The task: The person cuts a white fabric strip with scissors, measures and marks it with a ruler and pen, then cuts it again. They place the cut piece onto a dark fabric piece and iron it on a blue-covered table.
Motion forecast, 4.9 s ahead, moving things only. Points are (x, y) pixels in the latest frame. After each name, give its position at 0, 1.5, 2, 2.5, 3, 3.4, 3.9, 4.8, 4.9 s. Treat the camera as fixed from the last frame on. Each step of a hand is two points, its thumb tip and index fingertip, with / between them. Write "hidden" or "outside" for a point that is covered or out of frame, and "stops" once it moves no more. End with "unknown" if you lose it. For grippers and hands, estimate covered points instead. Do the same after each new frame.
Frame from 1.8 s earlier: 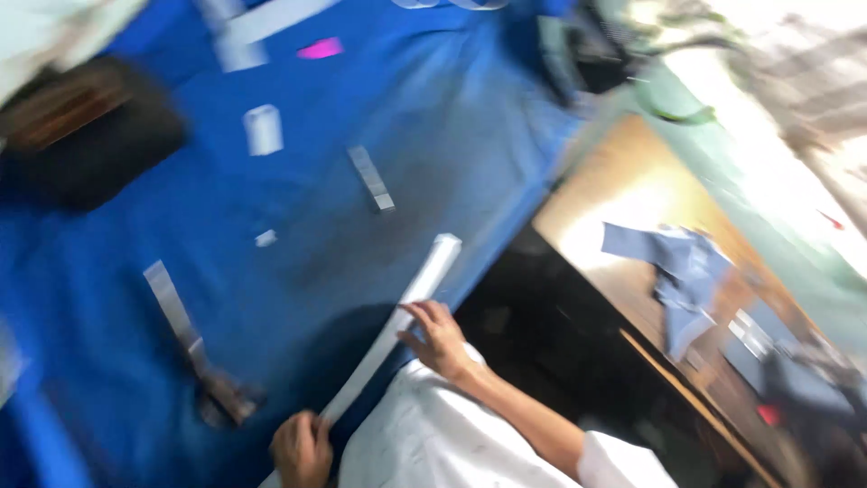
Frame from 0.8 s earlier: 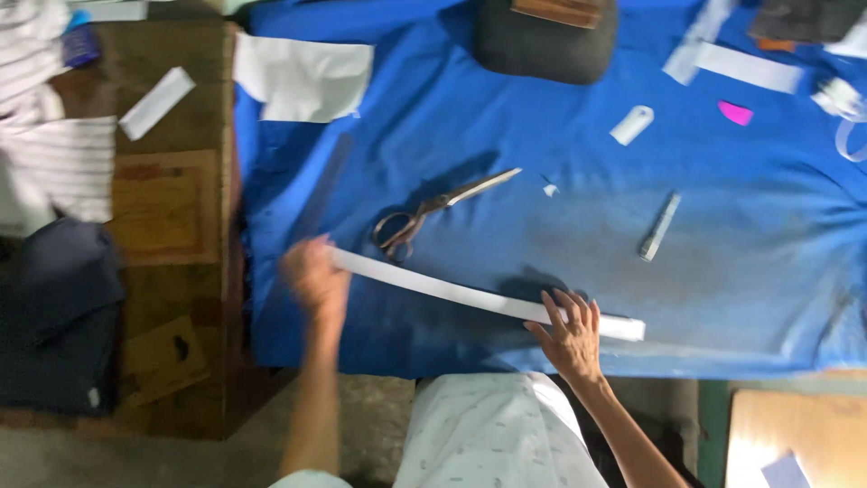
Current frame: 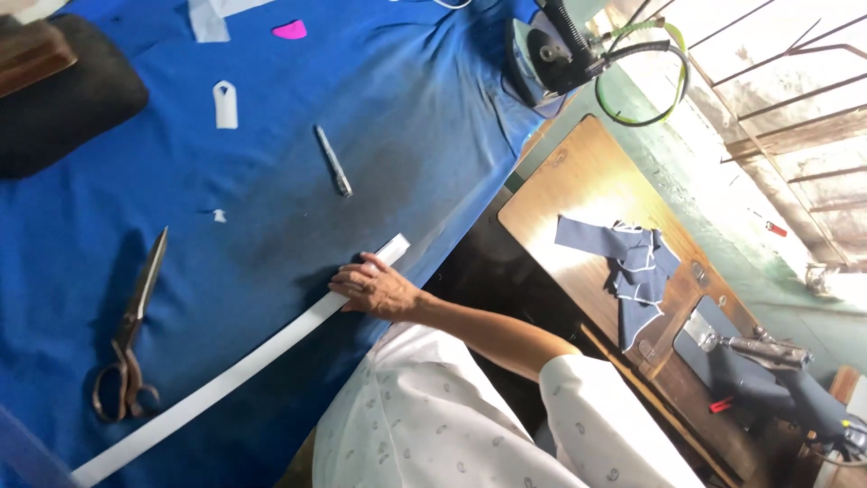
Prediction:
large tailor's scissors: (133, 323) (133, 323) (133, 323) (133, 323) (133, 323) (133, 323) (133, 323) (128, 308) (109, 290)
clear plastic ruler: hidden (491, 211) (488, 206) (489, 183) (491, 181) (493, 183) (475, 204) (305, 336) (305, 337)
silver pen: (333, 160) (371, 231) (356, 241) (379, 300) (396, 284) (400, 279) (260, 332) (91, 331) (70, 314)
right hand: (342, 305)/(329, 285) (469, 228)/(477, 227) (459, 227)/(472, 227) (450, 208)/(467, 210) (449, 208)/(468, 212) (449, 209)/(470, 213) (451, 230)/(452, 238) (274, 347)/(282, 353) (273, 347)/(282, 353)

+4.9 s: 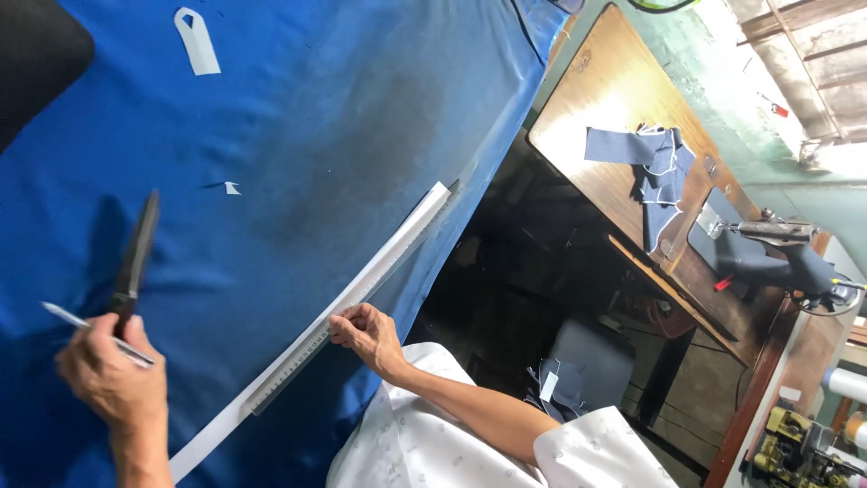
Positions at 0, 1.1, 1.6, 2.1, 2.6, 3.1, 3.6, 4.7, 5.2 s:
large tailor's scissors: (125, 296) (106, 294) stops
clear plastic ruler: (358, 301) (350, 300) (350, 302) (347, 302) (359, 289) (367, 281) (355, 310) (357, 310) (414, 155)
silver pen: (99, 335) (219, 445) (219, 446) (218, 447) (239, 465) (252, 455) outside outside (273, 182)
left hand: (132, 320)/(115, 321) (225, 429)/(224, 425) (223, 430)/(221, 421) (221, 434)/(222, 425) (241, 448)/(226, 436) (242, 440)/(233, 432) outside/(171, 484) (154, 486)/(158, 480) (275, 239)/(231, 215)
right hand: (332, 319)/(338, 322) (325, 315)/(333, 321) (325, 315)/(331, 322) (322, 318)/(330, 324) (329, 315)/(328, 317) (317, 319)/(329, 323) (291, 355)/(313, 346) (292, 360)/(315, 351) (414, 255)/(418, 227)

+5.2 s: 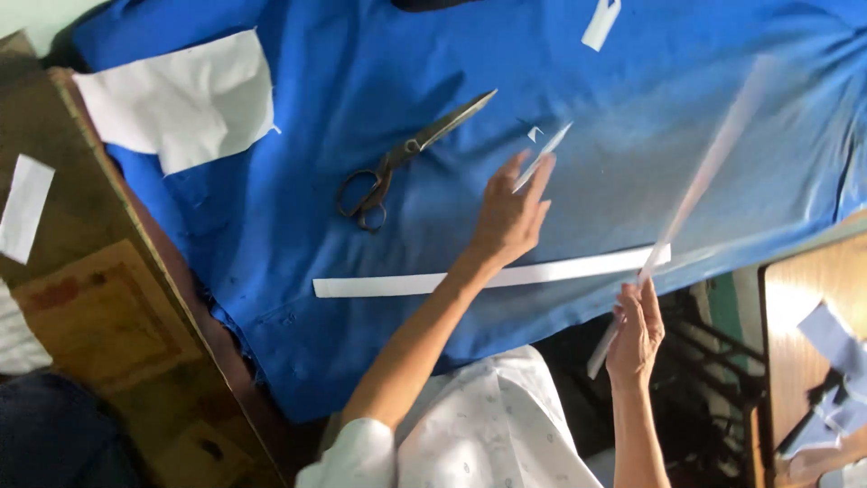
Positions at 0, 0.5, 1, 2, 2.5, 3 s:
long white fabric strip: (499, 277) (499, 277) (499, 277) (473, 292) stops
large tailor's scissors: (408, 148) (408, 148) (351, 254) (373, 358) stops
clear plastic ruler: (681, 217) (560, 149) (499, 117) stops
silver pen: (542, 157) (650, 66) stops
left hand: (541, 199)/(541, 161) (367, 228)/(379, 201) (375, 295)/(344, 320) (382, 411)/(380, 434) stops
right hand: (625, 291)/(641, 273) (595, 196)/(609, 164) (500, 192)/(498, 171) (395, 301)/(404, 300) stops

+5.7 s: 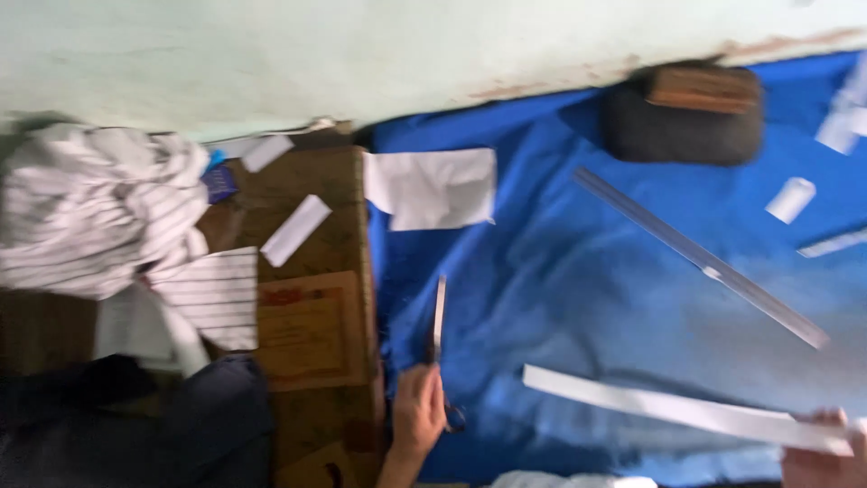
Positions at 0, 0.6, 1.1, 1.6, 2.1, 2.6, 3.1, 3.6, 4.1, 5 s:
long white fabric strip: (684, 409) (691, 400) (792, 466) (834, 469) (838, 457) (822, 443) (824, 439) (817, 429) (816, 422) (823, 428)
large tailor's scissors: (435, 352) (416, 363) (565, 472) (620, 480) (613, 465) (611, 468) (615, 467) stops
left hand: (433, 380)/(436, 370) (436, 417)/(419, 412) outside outside outside outside outside outside stops
right hand: (852, 416)/(840, 423) (644, 414)/(628, 400) (771, 453)/(741, 443) (840, 468)/(784, 439) (843, 461)/(795, 429) (835, 451)/(788, 422) (833, 447)/(790, 416) (826, 437)/(782, 406) (824, 430)/(784, 403) (830, 438)/(784, 413)

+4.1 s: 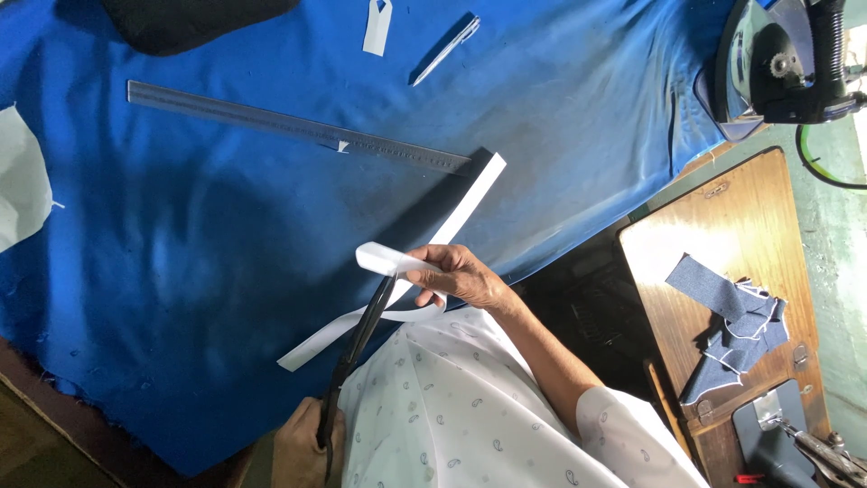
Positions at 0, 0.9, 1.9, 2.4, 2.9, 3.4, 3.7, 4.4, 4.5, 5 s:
long white fabric strip: (416, 271) (415, 278) (410, 275) (406, 261) (413, 283) (510, 340) (538, 338) (573, 349) (562, 358) (562, 407)
large tailor's scissors: (347, 363) (349, 365) (350, 365) (303, 368) hidden hidden hidden hidden hidden hidden
clear plastic ruler: (303, 130) (303, 130) (303, 130) (303, 130) (303, 130) (303, 130) (313, 130) (233, 170) (303, 220) (458, 325)
tiny white fabric scrap: (343, 146) (343, 146) (343, 146) (343, 146) (343, 146) (343, 146) (343, 146) (343, 146) (374, 177) hidden
left hand: (341, 412)/(333, 418) (349, 412)/(343, 416) (345, 414)/(343, 419) (307, 416)/(302, 441) outside unknown
right hand: (414, 278)/(395, 264) (410, 288)/(389, 277) (407, 283)/(388, 275) (467, 241)/(481, 196) (390, 302)/(383, 277) (504, 350)/(511, 343) (546, 348)/(522, 358) (576, 356)/(554, 357) (568, 361)/(544, 365) (569, 393)/(560, 391)

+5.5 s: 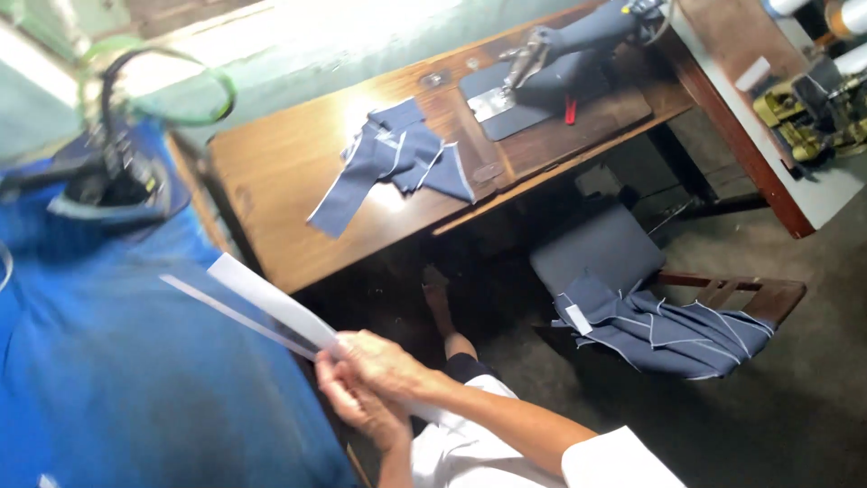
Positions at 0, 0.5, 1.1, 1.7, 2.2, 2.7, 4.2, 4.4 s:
long white fabric strip: (332, 342) (476, 135) (478, 111) stops
clear plastic ruler: (278, 335) (471, 131) (465, 108) stops
dark blue fabric piece: (344, 197) (344, 197) (329, 205) (329, 276) (325, 274) (342, 282) (341, 317) (329, 318)
dark blue fabric piece: hidden (390, 162) (390, 162) (414, 135) (470, 148) (473, 125) hidden hidden
dark blue fabric piece: hidden hidden hidden hidden (408, 139) (408, 139) (443, 127) (442, 126)
left hand: (343, 367)/(321, 356) (322, 249)/(318, 251) (320, 219)/(318, 224) (326, 305)/(315, 296) (343, 301)/(314, 286) (341, 305)/(331, 296) (337, 332)/(332, 341) (329, 339)/(325, 341)
right hand: (351, 339)/(342, 332) (477, 139)/(475, 135) (449, 118)/(446, 110) (433, 128)/(434, 133) (475, 141)/(481, 157) (417, 153)/(421, 141) (472, 142)/(473, 145) (475, 149)/(476, 146)

